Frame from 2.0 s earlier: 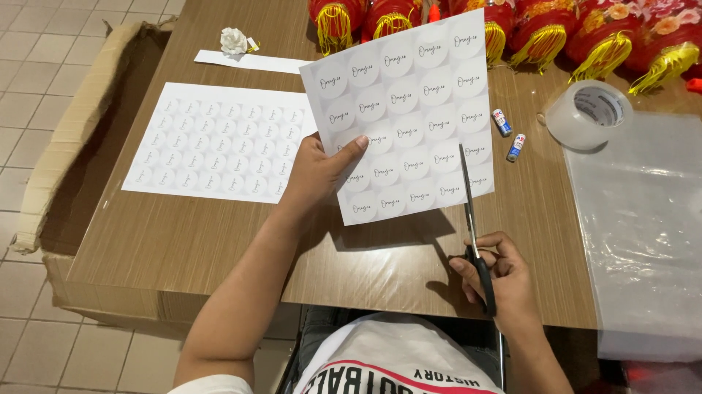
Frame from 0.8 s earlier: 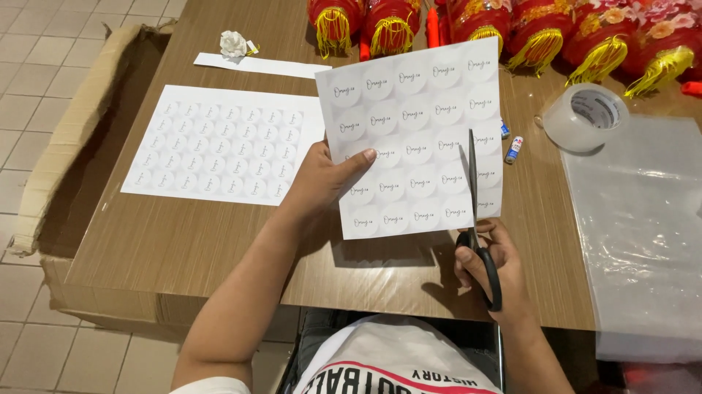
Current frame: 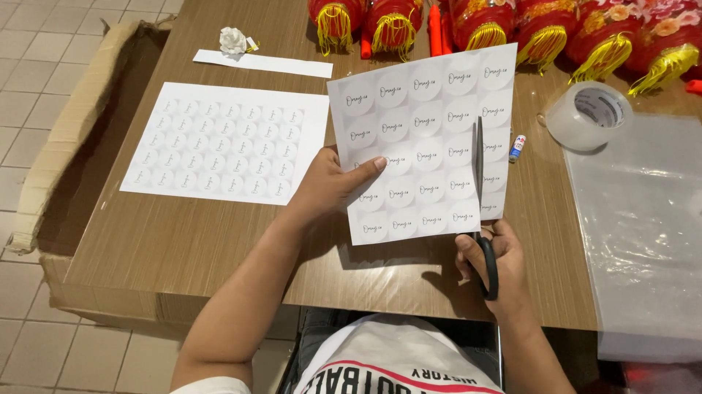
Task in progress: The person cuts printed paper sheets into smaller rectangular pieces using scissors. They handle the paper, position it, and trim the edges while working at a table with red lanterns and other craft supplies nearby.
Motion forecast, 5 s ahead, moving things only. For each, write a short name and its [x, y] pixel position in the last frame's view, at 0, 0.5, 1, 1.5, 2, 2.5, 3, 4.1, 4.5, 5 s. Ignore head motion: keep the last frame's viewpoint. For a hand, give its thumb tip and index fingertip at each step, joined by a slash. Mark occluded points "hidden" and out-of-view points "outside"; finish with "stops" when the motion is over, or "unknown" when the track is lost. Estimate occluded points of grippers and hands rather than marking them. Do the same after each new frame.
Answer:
black-handled scissors: [480, 213] [480, 211] [482, 211] [486, 210] [495, 196] [496, 197] [495, 196] [524, 201] [529, 206] [532, 213]
trimmed printed label sheet: [423, 147] [424, 147] [424, 149] [425, 163] [430, 178] [432, 181] [432, 180] [376, 130] [332, 146] [344, 137]
left hand: [393, 159]/[386, 167] [393, 157]/[385, 168] [394, 159]/[388, 167] [398, 168]/[393, 174] [403, 180]/[396, 185] [408, 183]/[401, 188] [411, 184]/[402, 190] [364, 144]/[352, 140] [320, 138]/[283, 95] [459, 140]/[432, 123]
right hand: [459, 237]/[471, 223] [456, 236]/[472, 228] [456, 240]/[473, 229] [465, 239]/[477, 223] [471, 218]/[480, 196] [473, 217]/[481, 197] [466, 219]/[480, 209] [503, 214]/[510, 219] [505, 220]/[516, 225] [507, 225]/[517, 225]

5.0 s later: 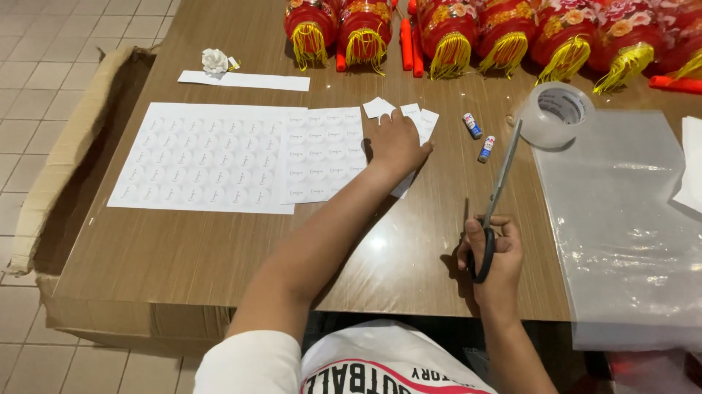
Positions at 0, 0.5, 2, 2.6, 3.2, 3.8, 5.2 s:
black-handled scissors: [491, 208] [496, 203] [456, 140] [434, 182] [411, 215] [411, 215] [469, 173]
printed label strip: [417, 153] [430, 136] [380, 176] [335, 171] [337, 186] [343, 191] [358, 244]
left hand: [428, 144]/[403, 129] [420, 151]/[410, 128] [384, 173]/[386, 170] [364, 153]/[368, 159] [369, 171]/[373, 180] [371, 175]/[374, 185] [379, 187]/[384, 176]
right hand: [468, 221]/[480, 221] [471, 219]/[481, 219] [430, 171]/[453, 153] [424, 206]/[435, 184] [403, 244]/[407, 221] [401, 244]/[407, 222] [452, 184]/[460, 182]

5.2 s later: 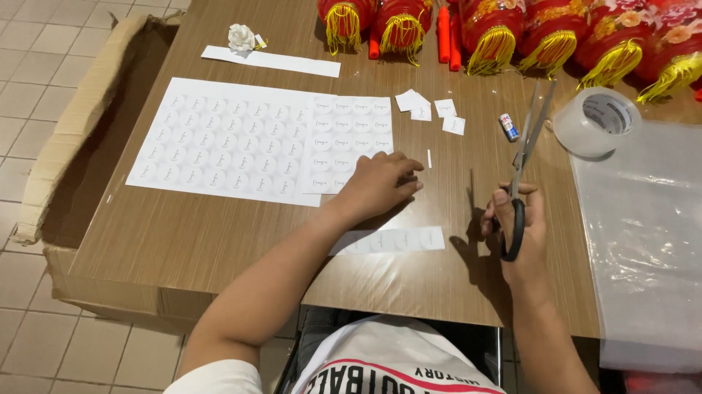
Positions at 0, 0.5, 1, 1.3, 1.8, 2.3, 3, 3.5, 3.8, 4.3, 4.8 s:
black-handled scissors: [517, 178] [523, 183] [528, 185] [525, 182] [524, 177] [524, 180] [524, 183] [531, 188] [525, 190] [496, 198] [510, 197]
printed label strip: [386, 241] [386, 241] [386, 241] [386, 241] [386, 241] [386, 241] [386, 241] [398, 242] [386, 246] [408, 239] [423, 228]
thin white paper sliver: [429, 159] [432, 160] [402, 106] [286, 43] hidden hidden hidden hidden hidden hidden hidden
left hand: [416, 185]/[420, 173] [432, 164]/[428, 161] [399, 113]/[397, 110] [286, 38]/[291, 45] [247, 65]/[261, 59] [252, 44]/[252, 47] [324, 27]/[314, 32] [436, 261]/[426, 231] [434, 258]/[426, 241] [448, 246]/[453, 190] [452, 227]/[453, 205]
right hand: [498, 189]/[503, 187] [498, 195]/[512, 190] [502, 199]/[515, 195] [502, 202]/[512, 197] [502, 200]/[511, 194] [501, 202]/[510, 196] [502, 203]/[509, 197] [507, 200]/[520, 197] [501, 202]/[516, 199] [473, 218]/[490, 203] [478, 219]/[503, 195]

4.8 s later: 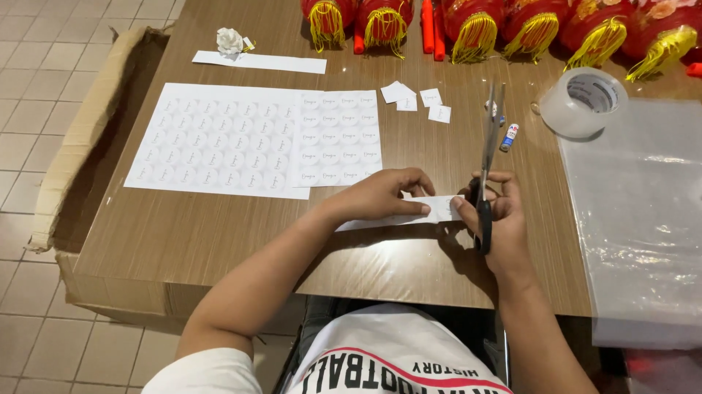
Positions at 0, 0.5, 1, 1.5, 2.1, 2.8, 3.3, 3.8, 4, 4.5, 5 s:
black-handled scissors: [484, 178] [467, 212] [437, 215] [431, 212] [430, 210] [432, 210] [461, 177] [485, 158] [488, 157] [453, 214] [437, 203]
printed label strip: [403, 213] [396, 150] [396, 172] [393, 176] [394, 176] [392, 177] [388, 187] [411, 185] [410, 180] [396, 145] [407, 166]
left hand: [429, 211]/[431, 190] [390, 145]/[394, 144] [390, 162]/[395, 163] [388, 164]/[394, 166] [390, 164]/[395, 168] [390, 166]/[396, 169] [401, 173]/[407, 173] [402, 187]/[406, 187] [395, 179]/[401, 181] [381, 150]/[386, 154] [393, 167]/[397, 172]
right hand: [454, 201]/[478, 177] [453, 235]/[469, 211] [425, 243]/[436, 217] [419, 240]/[429, 215] [418, 239]/[427, 215] [419, 239]/[434, 223] [435, 201]/[455, 183] [446, 181]/[482, 162] [454, 183]/[487, 164] [440, 241]/[451, 209] [424, 232]/[432, 205]

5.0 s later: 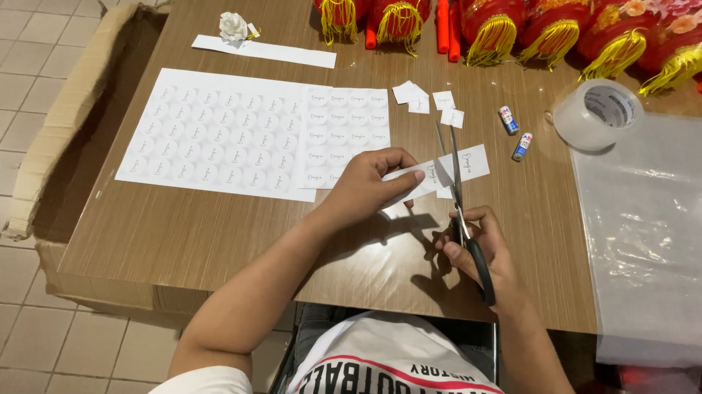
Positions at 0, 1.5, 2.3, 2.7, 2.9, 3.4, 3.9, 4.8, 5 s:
black-handled scissors: [461, 214] [458, 214] [492, 191] [502, 188] [503, 194] [476, 215] stops
printed label strip: [434, 175] [431, 178] [419, 197] [434, 213] [430, 186] [426, 172] stops
left hand: [421, 176]/[423, 182] [421, 178]/[424, 183] [424, 193]/[429, 197] [430, 212]/[436, 214] [420, 187]/[425, 191] [414, 174]/[418, 180] stops
right hand: [446, 245]/[454, 216] [443, 245]/[458, 224] [465, 221]/[486, 200] [466, 214]/[496, 193] [474, 219]/[498, 198] [456, 242]/[474, 218] stops

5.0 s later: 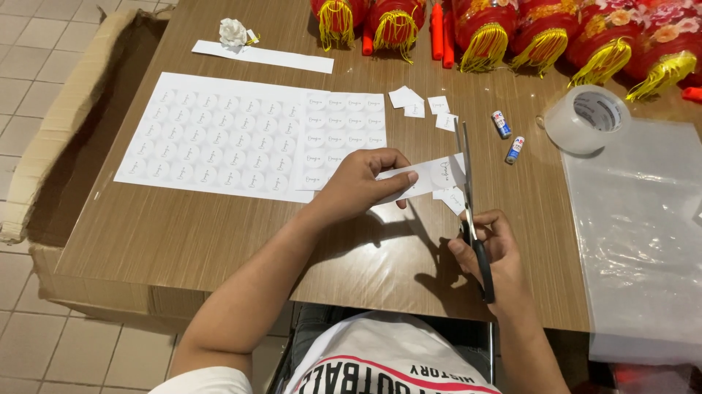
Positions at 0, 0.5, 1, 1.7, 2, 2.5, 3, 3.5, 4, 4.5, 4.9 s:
black-handled scissors: [469, 213] [468, 212] [467, 211] [460, 217] [453, 229] [451, 221] [496, 198] [501, 199] [508, 198] stops
trimmed printed label sheet: [341, 132] [341, 132] [341, 132] [341, 132] [341, 132] [341, 132] [341, 132] [341, 132] [341, 132] [341, 132] [355, 152]
printed label strip: [422, 176] [421, 177] [418, 176] [383, 190] [383, 190] [383, 190] [383, 190] [383, 190] [385, 185] stops
left hand: [413, 179]/[416, 183] [413, 178]/[416, 183] [411, 177]/[413, 182] [395, 143]/[396, 135] [421, 199]/[407, 195] [368, 122]/[365, 123] [228, 29]/[235, 33] [255, 28]/[262, 14] [392, 192]/[377, 174] [384, 192]/[380, 170] [382, 189]/[381, 172]
right hand: [453, 242]/[469, 223] [451, 242]/[470, 226] [449, 240]/[471, 227] [456, 248]/[482, 221] [475, 261]/[478, 223] [454, 252]/[471, 223] [470, 226]/[505, 202] [475, 222]/[506, 198] [480, 217]/[514, 200] [484, 214]/[517, 203] [487, 210]/[520, 201]

